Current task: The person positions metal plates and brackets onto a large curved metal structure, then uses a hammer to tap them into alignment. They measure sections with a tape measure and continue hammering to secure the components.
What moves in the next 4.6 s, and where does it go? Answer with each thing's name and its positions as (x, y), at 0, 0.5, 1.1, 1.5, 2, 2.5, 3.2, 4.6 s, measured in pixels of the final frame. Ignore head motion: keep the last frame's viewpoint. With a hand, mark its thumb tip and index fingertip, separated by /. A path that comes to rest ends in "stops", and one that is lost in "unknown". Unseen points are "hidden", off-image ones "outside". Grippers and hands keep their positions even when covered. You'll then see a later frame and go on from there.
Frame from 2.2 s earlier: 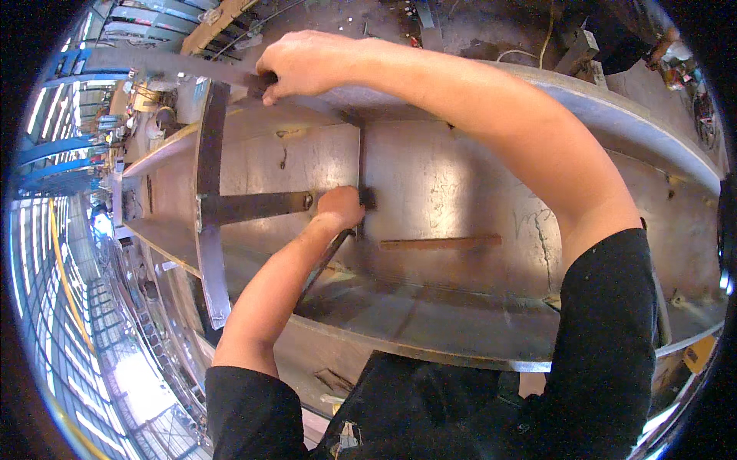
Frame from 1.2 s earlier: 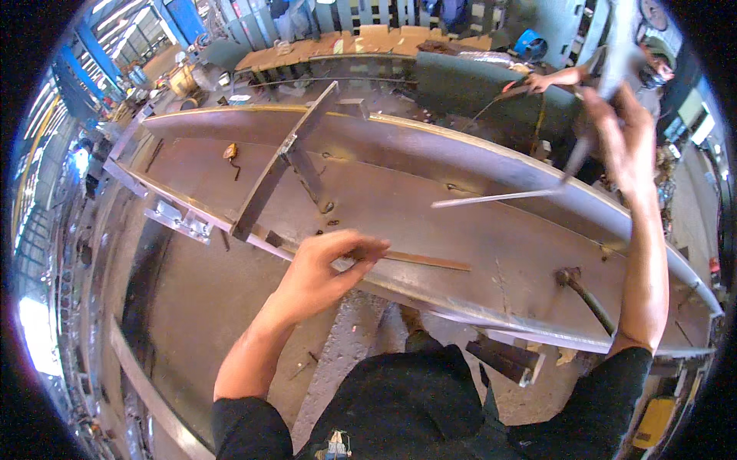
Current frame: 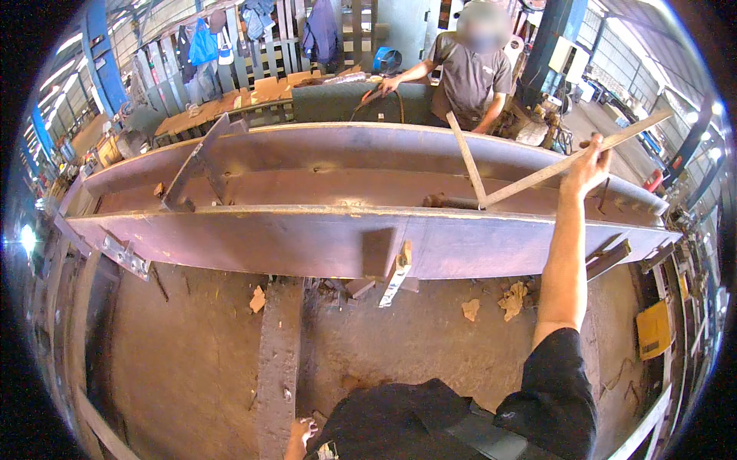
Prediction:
L-shaped steel square: (530, 182) (548, 188) (573, 216) (485, 205) (485, 205) (483, 210) (488, 188) (338, 349)
left hand: (310, 421)/(309, 419) (303, 419)/(299, 423) (352, 378)/(347, 375) (341, 374)/(338, 371) (343, 385)/(346, 377) (338, 373)/(336, 370) (384, 415)/(386, 415) (397, 392)/(401, 399)
right hand: (598, 137)/(591, 137) (565, 169)/(566, 169) (594, 201)/(593, 207) (593, 220)/(591, 225) (591, 235)/(592, 236) (481, 201)/(493, 203) (499, 189)/(501, 194) (439, 181)/(448, 177)

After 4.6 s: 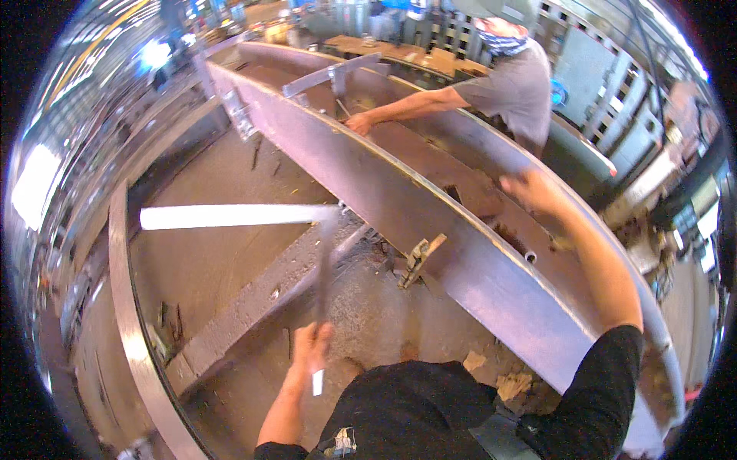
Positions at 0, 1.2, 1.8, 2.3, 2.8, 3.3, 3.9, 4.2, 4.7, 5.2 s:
L-shaped steel square: (325, 264) (187, 339) (216, 356) (142, 232) (152, 181) (166, 122) (189, 69) (203, 55) (218, 59) (213, 61)
hammer with steel pipe handle: (507, 236) (292, 112) (256, 216) (216, 188) (196, 133) (214, 70) (252, 79) (249, 80) stops
left hand: (327, 328)/(327, 341) (197, 350)/(207, 360) (225, 367)/(233, 377) (150, 236)/(153, 247) (154, 190)/(153, 199) (162, 133)/(160, 140) (185, 78)/(184, 83) (199, 64)/(200, 69) (211, 62)/(211, 67) (210, 64)/(209, 70)
right hand: (499, 186)/(516, 195) (284, 123)/(293, 121) (253, 215)/(255, 217) (210, 193)/(216, 194) (194, 139)/(202, 135) (209, 74)/(218, 72) (252, 79)/(257, 77) (246, 81)/(252, 79) (242, 82)/(250, 80) (240, 82)/(249, 82)

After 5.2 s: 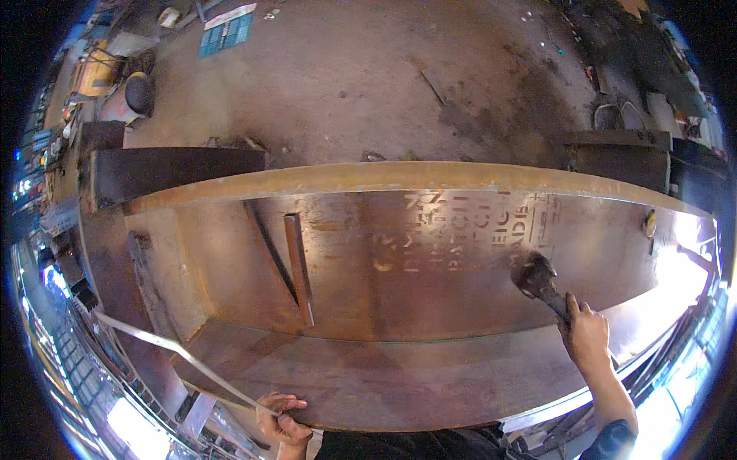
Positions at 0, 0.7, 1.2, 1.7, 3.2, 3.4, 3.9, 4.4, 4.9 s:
L-shaped steel square: (213, 377) (194, 369) (194, 374) (206, 363) (346, 349) (357, 348) (342, 387) stops
yellow tape measure: (649, 223) (649, 223) (649, 223) (649, 223) (635, 239) (643, 304) outside (488, 450) (515, 439)
left hand: (285, 415)/(293, 405) (290, 419)/(276, 395) (283, 413)/(275, 395) (276, 411)/(281, 396) (327, 377)/(305, 368) (334, 360)/(311, 350) (510, 454)/(516, 436) outside (436, 413)/(433, 406)
right hand: (563, 323)/(573, 295) (557, 324)/(569, 298) (558, 325)/(570, 297) (558, 319)/(569, 298) (627, 249)/(637, 215) (636, 314)/(642, 263) outside/(542, 433) (476, 455)/(491, 428) (520, 433)/(526, 405)

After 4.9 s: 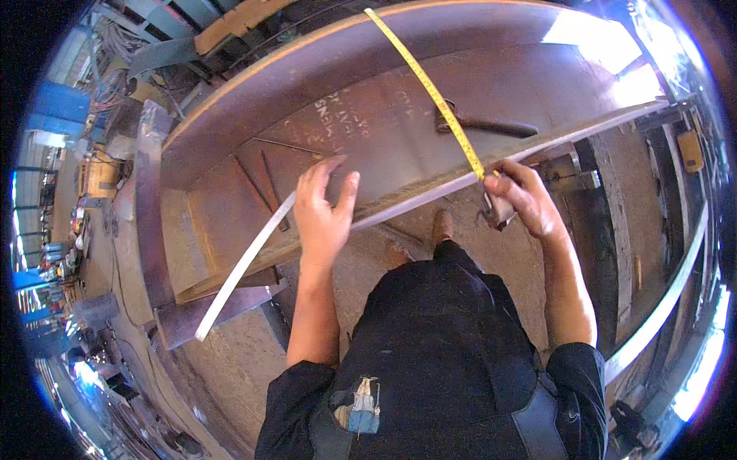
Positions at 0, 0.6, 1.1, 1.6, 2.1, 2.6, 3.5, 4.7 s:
L-shaped steel square: (276, 219) (276, 219) (276, 219) (276, 219) (276, 219) (276, 219) (294, 197) (385, 30)
hammer with steel pipe handle: (484, 124) (484, 124) (484, 124) (484, 124) (484, 124) (484, 124) (477, 120) (503, 109)
yellow tape measure: (496, 201) (496, 219) (498, 220) (508, 210) (481, 233) (474, 264) (526, 98) (526, 98)
left hand: (355, 176)/(343, 161) (366, 176)/(352, 163) (369, 177)/(355, 163) (372, 181)/(360, 164) (395, 191)/(389, 168) (419, 226)/(421, 216) (243, 275)/(226, 278) outside
right hand: (488, 184)/(487, 178) (483, 229)/(493, 211) (486, 230)/(497, 210) (495, 225)/(531, 157) (501, 249)/(463, 150) (510, 267)/(417, 224) (458, 122)/(438, 108) (362, 7)/outside

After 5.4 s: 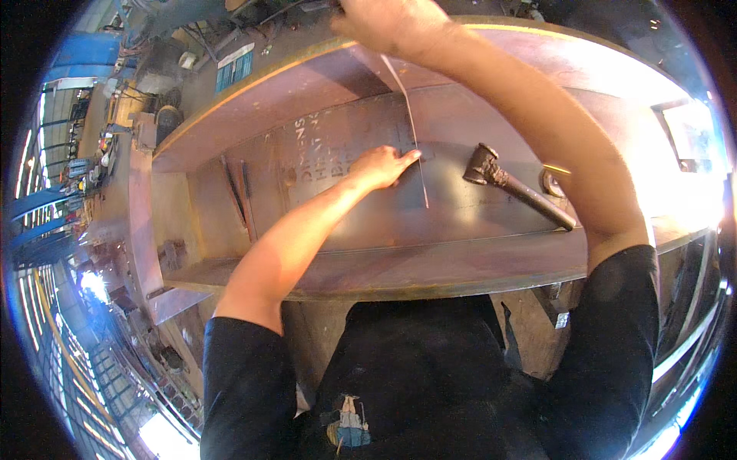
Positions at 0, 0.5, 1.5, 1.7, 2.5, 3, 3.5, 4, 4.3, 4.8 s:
L-shaped steel square: (391, 71) (395, 68) (508, 235) (516, 246) (517, 265) (519, 266) (523, 270) (517, 264) (517, 261) (431, 147)
left hand: (416, 158)/(394, 174) (422, 157)/(411, 175) (415, 154)/(413, 151) (441, 154)/(438, 150) (453, 165)/(449, 162) (456, 163)/(451, 161) (448, 164)/(448, 159) (446, 168)/(445, 165) (435, 169)/(448, 163) (366, 217)/(372, 206)
right hand: (344, 15)/outside outside (455, 258)/(464, 247) (456, 280)/(465, 271) (485, 320)/(503, 306) (492, 335)/(515, 317) (464, 332)/(491, 313) (491, 319)/(512, 304) (476, 313)/(497, 298) (431, 263)/(451, 237)

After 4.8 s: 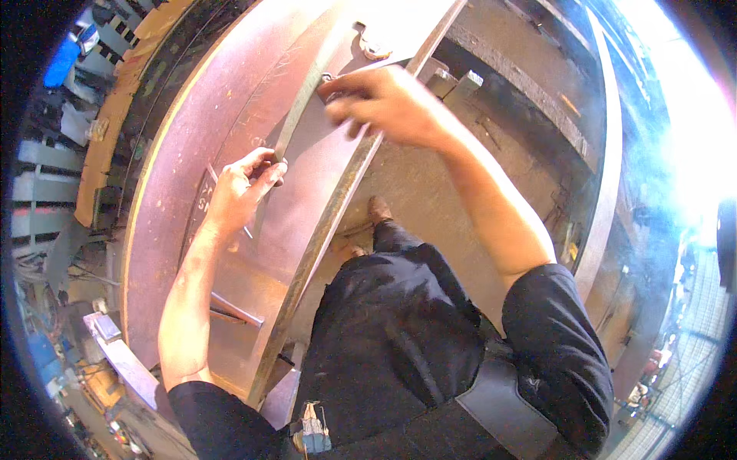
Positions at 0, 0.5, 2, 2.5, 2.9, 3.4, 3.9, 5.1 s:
L-shaped steel square: (288, 127) (233, 207) (226, 167) stops
hammer with steel pipe handle: (330, 89) (330, 89) (330, 89) (330, 89) (344, 80) outside (555, 3) hidden
left hand: (283, 169)/(282, 166) (249, 181)/(237, 181) (523, 94)/(515, 83) (333, 99)/(317, 77) (322, 105)/(315, 86) outside outside outside
right hand: (339, 111)/(336, 99) (484, 230)/(484, 235) (545, 166)/(543, 165) (532, 144)/(531, 144) (527, 180)/(527, 182) (517, 40)/(515, 15) (528, 30)/(529, 29) outside

